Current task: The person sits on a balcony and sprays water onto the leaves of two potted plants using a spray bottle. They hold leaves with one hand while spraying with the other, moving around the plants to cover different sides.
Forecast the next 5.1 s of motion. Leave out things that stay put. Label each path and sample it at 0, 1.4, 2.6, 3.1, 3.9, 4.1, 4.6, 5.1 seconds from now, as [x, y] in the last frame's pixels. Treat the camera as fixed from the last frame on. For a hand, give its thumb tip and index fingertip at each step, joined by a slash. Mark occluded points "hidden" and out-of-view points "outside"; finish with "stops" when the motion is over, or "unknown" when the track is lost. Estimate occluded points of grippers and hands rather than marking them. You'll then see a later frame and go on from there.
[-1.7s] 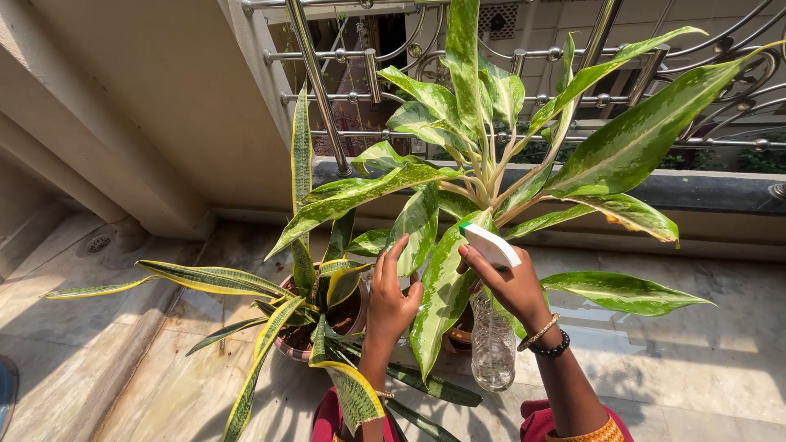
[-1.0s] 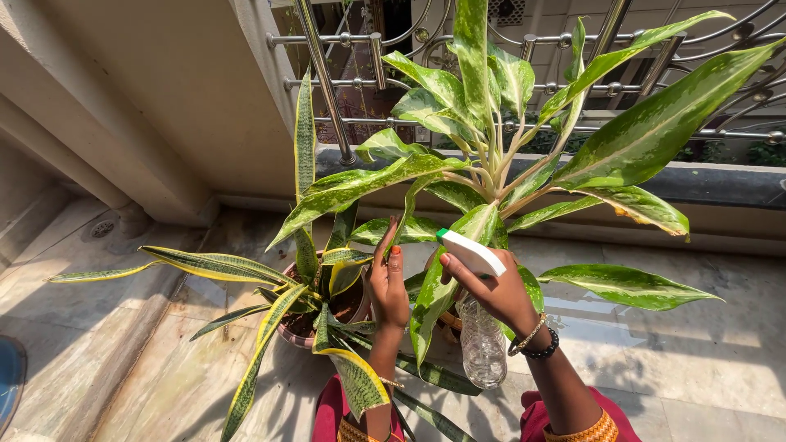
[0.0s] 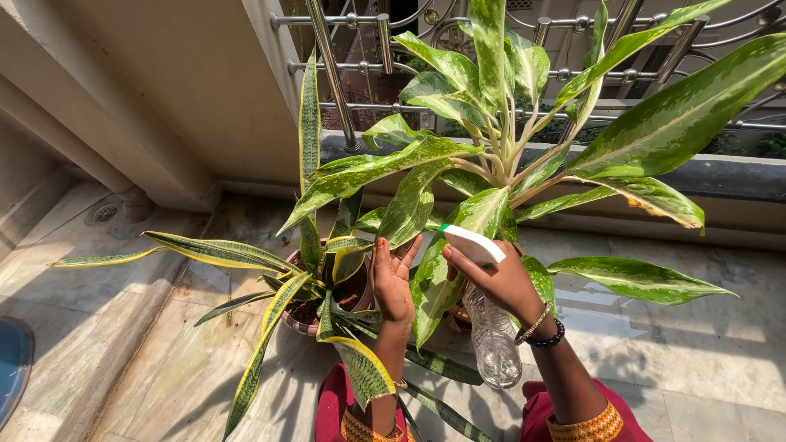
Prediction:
clear spray bottle with white trigger head and green nozzle: [488, 312] [486, 279] [484, 298] [499, 289] [543, 281] [550, 282] [558, 288] [559, 285]
left hand: [380, 245]/[396, 227] [381, 250]/[400, 237] [386, 248]/[401, 231] [403, 244]/[376, 212] [432, 170]/[417, 154] [425, 150]/[425, 134] [393, 153]/[382, 152] [392, 150]/[365, 149]
right hand: [447, 255]/[446, 260] [467, 219]/[461, 220] [446, 246]/[446, 256] [469, 239]/[462, 241] [529, 224]/[515, 214] [533, 228]/[517, 221] [535, 237]/[518, 228] [534, 233]/[519, 229]

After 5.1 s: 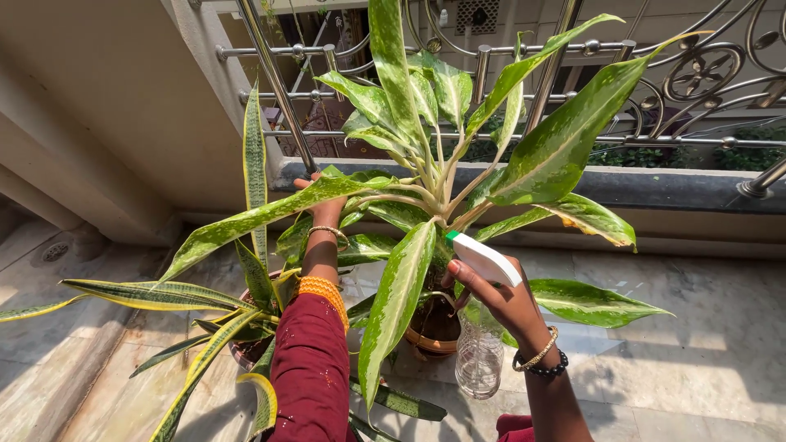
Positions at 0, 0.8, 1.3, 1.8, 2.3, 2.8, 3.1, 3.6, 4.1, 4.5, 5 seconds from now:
clear spray bottle with white trigger head and green nozzle: [483, 319] [464, 314] [450, 312] [438, 301] [434, 274] [426, 265] [428, 268] [419, 282] [404, 299] [396, 304] [386, 310]
left hand: [344, 181]/[318, 180] [324, 161]/[315, 167] [302, 183]/[307, 178] [310, 221]/[315, 212] [314, 236]/[322, 225] [320, 237]/[329, 227] [319, 234]/[326, 225] [323, 237]/[329, 225] [311, 244]/[319, 228] [313, 242]/[317, 227] [334, 250]/[348, 246]
right hand: [455, 268]/[446, 263] [432, 260]/[427, 261] [422, 260]/[417, 262] [401, 248]/[408, 254] [378, 223]/[394, 218] [369, 211]/[383, 194] [373, 213]/[387, 197] [359, 228]/[371, 213] [341, 250]/[361, 253] [331, 253]/[349, 259] [320, 267]/[338, 270]

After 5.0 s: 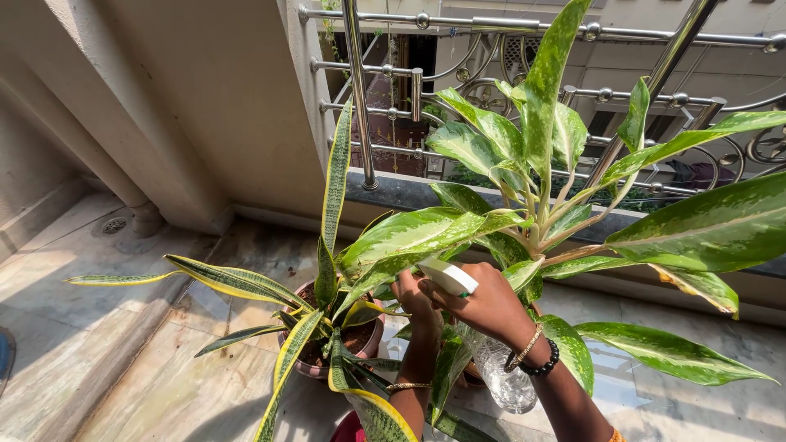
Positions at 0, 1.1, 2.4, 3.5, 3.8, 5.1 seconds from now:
clear spray bottle with white trigger head and green nozzle: [489, 344] [466, 349] [517, 348] [496, 354] [503, 354] [583, 383]
left hand: [403, 269]/[413, 266] [424, 278]/[426, 267] [406, 264]/[403, 254] [395, 268]/[396, 250] [410, 268]/[410, 256] [467, 289]/[480, 282]
right hand: [427, 289]/[436, 294] [408, 301]/[421, 299] [469, 282]/[474, 282] [455, 298]/[459, 298] [468, 299]/[466, 302] [530, 333]/[529, 325]

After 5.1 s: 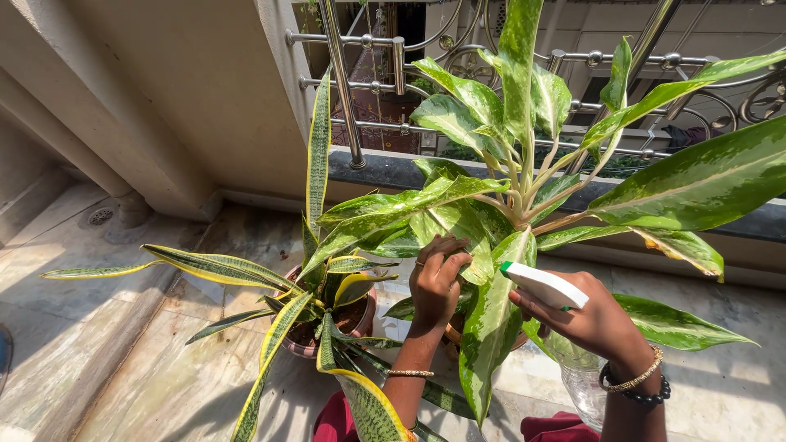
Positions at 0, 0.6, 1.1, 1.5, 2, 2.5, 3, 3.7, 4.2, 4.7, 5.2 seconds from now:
clear spray bottle with white trigger head and green nozzle: [569, 350] [569, 352] [558, 336] [543, 330] [535, 323] [542, 339] [555, 341] [579, 346] [556, 346] [501, 334] [473, 344]
left hand: [453, 263]/[465, 255] [452, 263]/[466, 246] [464, 265]/[470, 256] [480, 272]/[486, 264] [497, 278]/[500, 267] [496, 277]/[495, 267] [490, 275]/[494, 269] [462, 263]/[471, 255] [444, 251]/[438, 231] [368, 243]/[367, 227] [371, 243]/[379, 232]
right hand: [516, 304]/[515, 296] [518, 305]/[514, 299] [514, 282]/[514, 281] [505, 275]/[506, 278] [500, 272]/[503, 268] [493, 285]/[495, 273] [503, 287]/[511, 288] [521, 292]/[530, 291] [502, 296]/[505, 296] [462, 288]/[468, 289] [433, 298]/[434, 295]

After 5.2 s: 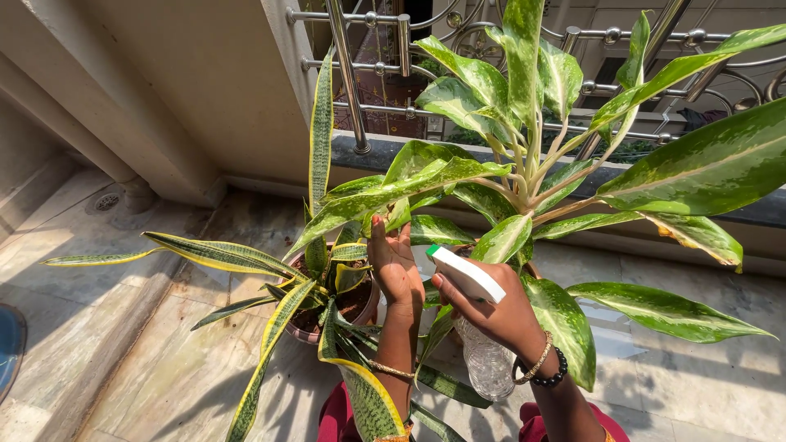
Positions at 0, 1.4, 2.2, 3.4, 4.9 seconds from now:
clear spray bottle with white trigger head and green nozzle: [479, 329] [609, 308] [662, 318] [696, 327] [696, 393]
left hand: [376, 226]/[384, 215] [356, 186]/[347, 176] [514, 173]/[518, 166] [609, 153]/[593, 141] [564, 240]/[588, 230]
right hand: [438, 283]/[440, 280] [610, 248]/[597, 232] [668, 253]/[650, 236] [691, 262]/[672, 250] [624, 334]/[632, 323]

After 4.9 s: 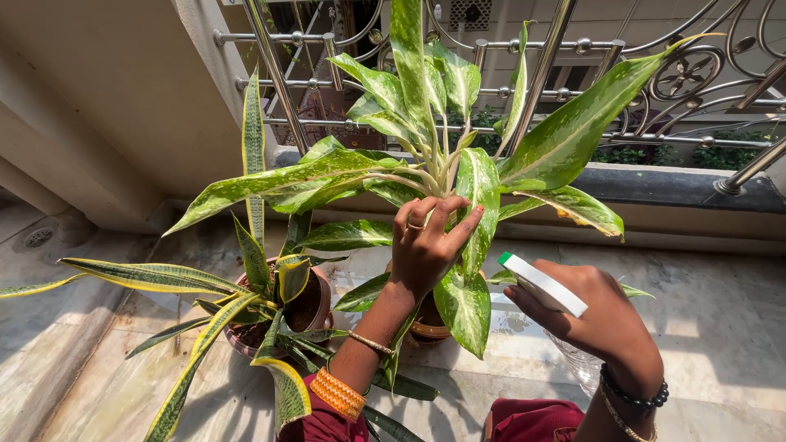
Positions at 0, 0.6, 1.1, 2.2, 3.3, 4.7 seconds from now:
clear spray bottle with white trigger head and green nozzle: [567, 336] [551, 302] [536, 292] [521, 299] [452, 311] [474, 256]
left hand: [462, 220]/[478, 208] [459, 251]/[474, 236] [465, 263]/[477, 253] [444, 241]/[462, 217] [390, 200]/[417, 170] [370, 204]/[394, 178]
right hand: [508, 294]/[521, 286] [501, 252]/[516, 254] [495, 234]/[505, 237] [486, 240]/[490, 239] [417, 265]/[418, 263] [468, 192]/[462, 194]

